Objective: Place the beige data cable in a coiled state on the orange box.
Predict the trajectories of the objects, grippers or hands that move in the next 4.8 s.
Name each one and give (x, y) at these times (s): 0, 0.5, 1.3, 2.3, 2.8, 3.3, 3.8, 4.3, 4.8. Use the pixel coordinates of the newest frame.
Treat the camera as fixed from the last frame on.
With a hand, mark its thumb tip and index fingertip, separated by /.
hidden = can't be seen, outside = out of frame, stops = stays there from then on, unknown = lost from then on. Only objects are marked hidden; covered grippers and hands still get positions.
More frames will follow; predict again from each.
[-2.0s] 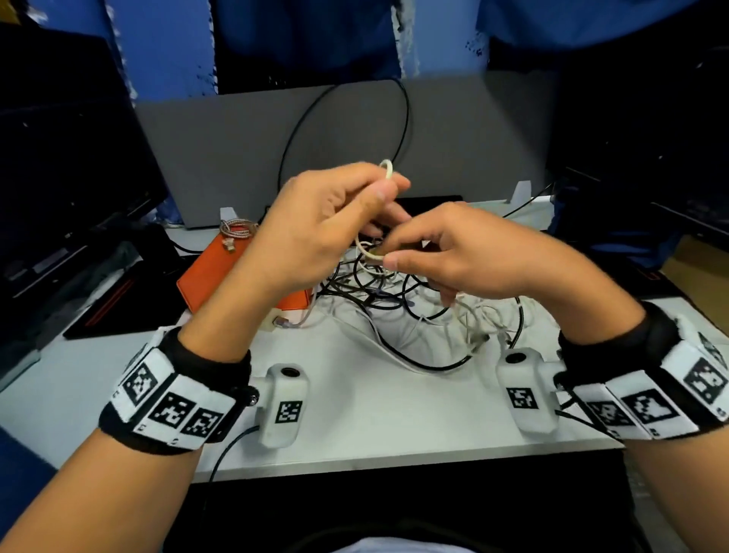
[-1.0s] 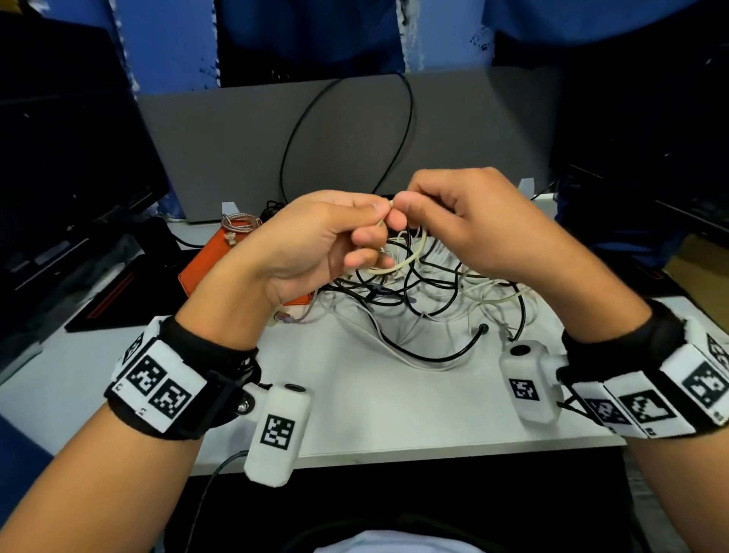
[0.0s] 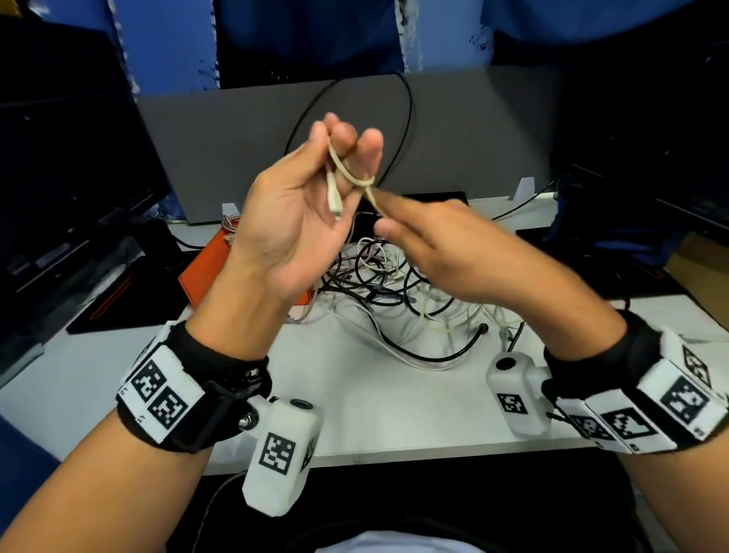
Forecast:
beige data cable: (355, 180) (402, 205) (390, 198) (383, 210) (374, 213) (389, 172) (342, 177) (367, 230) (372, 229)
left hand: (324, 138)/(344, 134) (393, 203)/(393, 244) (388, 184)/(407, 225) (381, 192)/(404, 219) (383, 190)/(388, 234) (379, 157)/(454, 194) (319, 131)/(367, 135) (384, 202)/(410, 248) (371, 189)/(387, 237)
right hand: (376, 221)/(350, 198) (384, 215)/(410, 205) (407, 164)/(417, 206) (395, 195)/(397, 197) (398, 183)/(399, 220) (419, 147)/(408, 203) (370, 243)/(387, 266) (380, 199)/(392, 196) (383, 187)/(378, 231)

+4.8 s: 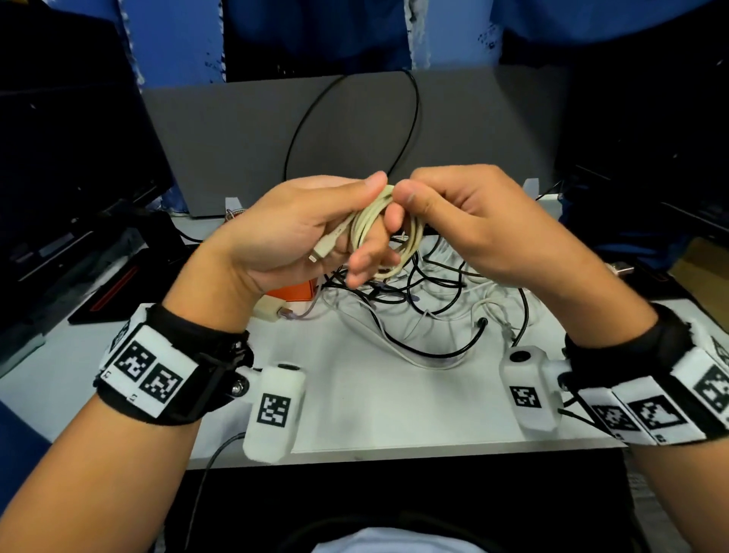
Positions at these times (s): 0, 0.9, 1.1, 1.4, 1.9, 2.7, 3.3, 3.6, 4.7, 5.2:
beige data cable: (380, 223) (363, 173) (380, 221) (377, 218) (406, 226) (403, 207) (401, 222) (397, 229) (400, 246) (391, 233)
left hand: (380, 183)/(395, 233) (372, 181)/(389, 183) (391, 195)/(393, 241) (390, 186)/(385, 246) (388, 170)/(403, 202) (384, 155)/(382, 200) (388, 215)/(385, 229) (404, 231)/(381, 204) (385, 229)/(400, 235) (394, 173)/(380, 204)
right hand: (392, 182)/(387, 226) (384, 239)/(401, 257) (388, 210)/(407, 209) (378, 207)/(390, 239) (403, 167)/(417, 216) (409, 151)/(401, 206) (408, 192)/(432, 218) (395, 193)/(416, 237) (393, 214)/(420, 248) (431, 201)/(414, 213)

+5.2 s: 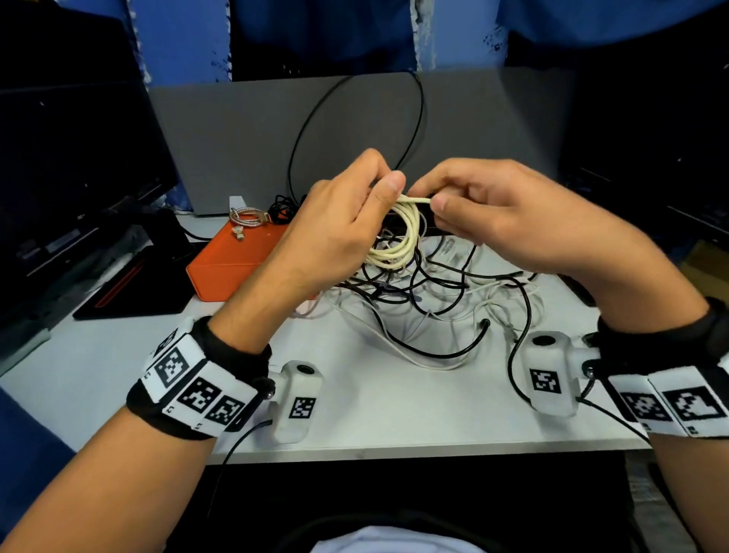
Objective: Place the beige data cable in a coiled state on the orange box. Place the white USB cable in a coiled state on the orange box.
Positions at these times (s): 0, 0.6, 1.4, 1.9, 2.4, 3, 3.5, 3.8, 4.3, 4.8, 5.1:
beige data cable: (395, 233) (411, 205) (401, 200) (383, 206) (402, 215) (414, 210) (394, 178) (397, 182) (397, 181) (265, 208) (250, 227)
left hand: (399, 174)/(385, 204) (398, 148)/(394, 176) (387, 150)/(388, 167) (377, 166)/(372, 191) (387, 168)/(394, 201) (399, 180)/(406, 190) (424, 212)/(387, 155) (412, 205)/(398, 162) (374, 182)/(379, 186) (258, 203)/(254, 205) (243, 219)/(242, 220)
right hand: (436, 201)/(419, 214) (410, 180)/(416, 183) (422, 168)/(379, 185) (383, 220)/(379, 220) (437, 181)/(417, 198) (412, 172)/(436, 224) (419, 153)/(395, 143) (420, 160)/(399, 144) (416, 175)/(409, 137) (400, 317)/(388, 299) (389, 333)/(382, 315)

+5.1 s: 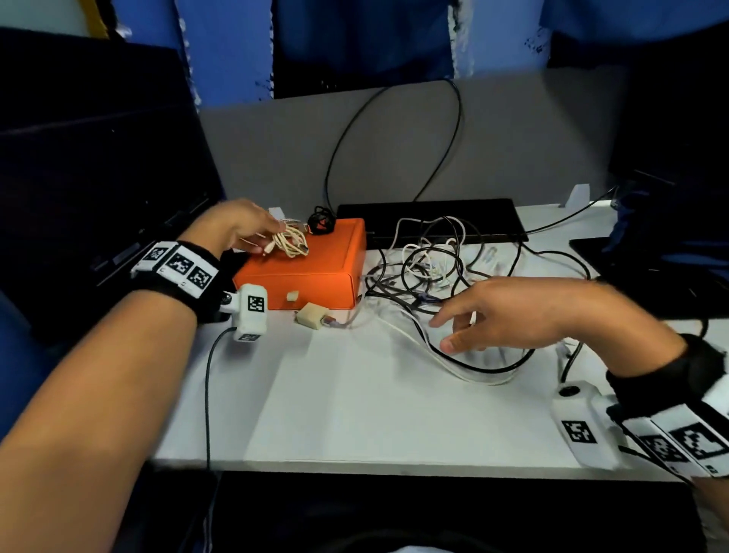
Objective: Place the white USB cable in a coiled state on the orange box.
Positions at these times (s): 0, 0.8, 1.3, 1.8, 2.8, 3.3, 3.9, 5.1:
white USB cable: (431, 258) (431, 258) (431, 258) (453, 251) (496, 146) (541, 86) (471, 215) (442, 201)
left hand: (283, 231)/(282, 232) (367, 212)/(365, 213) (428, 254)/(426, 247) (427, 260)/(417, 270) (442, 150)/(428, 170) (349, 160)/(361, 174) (431, 170)/(429, 196) (408, 169)/(445, 161)
right hand: (433, 346)/(423, 327) (467, 369)/(446, 356) (480, 268)/(482, 275) (459, 256)/(449, 244) (483, 81)/(494, 95) (716, 11)/(714, 2) (432, 195)/(423, 192) (444, 214)/(446, 227)

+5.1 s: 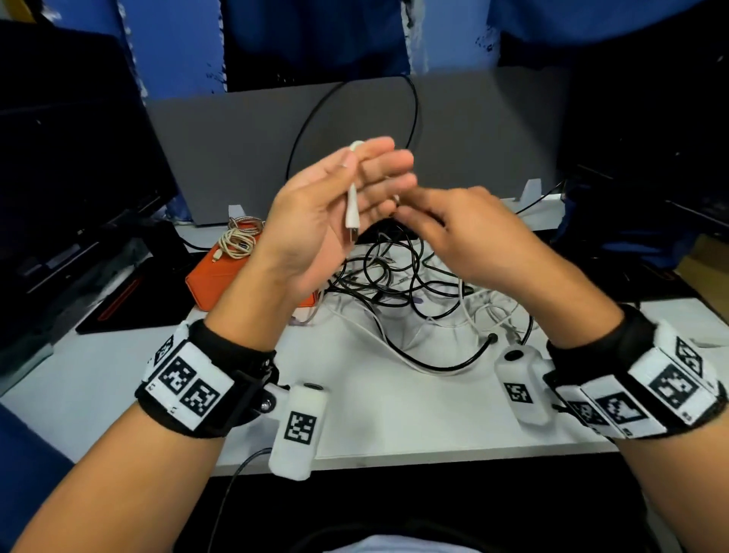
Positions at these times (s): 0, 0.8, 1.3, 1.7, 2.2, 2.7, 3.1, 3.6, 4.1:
white USB cable: (354, 194) (387, 206) (401, 216) (398, 213) (388, 222) (353, 198) (391, 230) (388, 224) (356, 178)
left hand: (355, 164)/(391, 156) (379, 204)/(404, 217) (387, 198)/(407, 219) (388, 217)/(411, 217) (392, 207)/(422, 226) (336, 164)/(359, 155) (399, 211)/(421, 242) (388, 204)/(419, 231) (321, 136)/(370, 128)
right hand: (394, 209)/(398, 222) (406, 186)/(379, 204) (405, 197)/(406, 216) (411, 191)/(418, 205) (409, 175)/(410, 188) (381, 258)/(399, 275) (407, 195)/(403, 195) (401, 185)/(411, 233) (393, 219)/(392, 247)

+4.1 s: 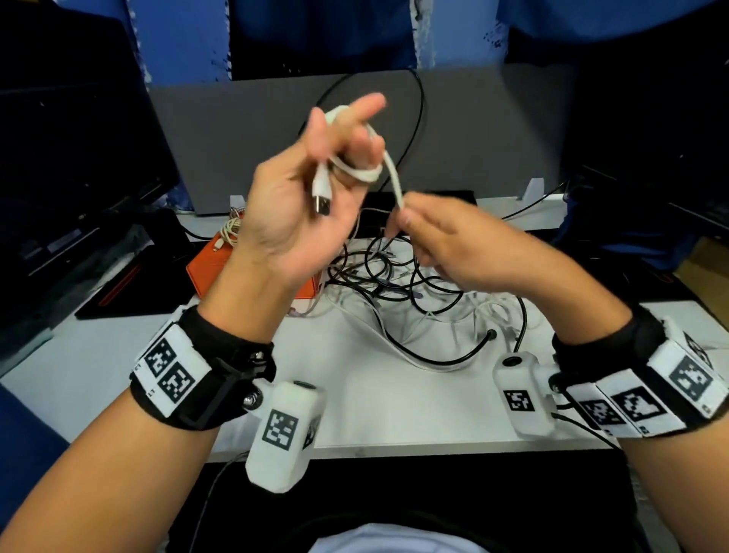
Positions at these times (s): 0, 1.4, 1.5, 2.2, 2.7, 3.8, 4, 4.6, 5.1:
white USB cable: (359, 169) (388, 198) (396, 187) (385, 221) (384, 195) (374, 193) (363, 224) (396, 237) (376, 177)
left hand: (325, 125)/(374, 118) (385, 187)/(405, 222) (373, 161)/(390, 186) (387, 178)/(386, 245) (376, 172)/(398, 212) (384, 180)/(373, 228) (385, 180)/(384, 246) (390, 187)/(388, 225) (345, 146)/(355, 186)
right hand: (394, 211)/(393, 239) (406, 170)/(403, 220) (408, 165)/(402, 209) (390, 208)/(404, 199) (407, 170)/(413, 211) (382, 219)/(395, 236) (380, 208)/(387, 202) (399, 185)/(419, 218) (417, 153)/(397, 187)

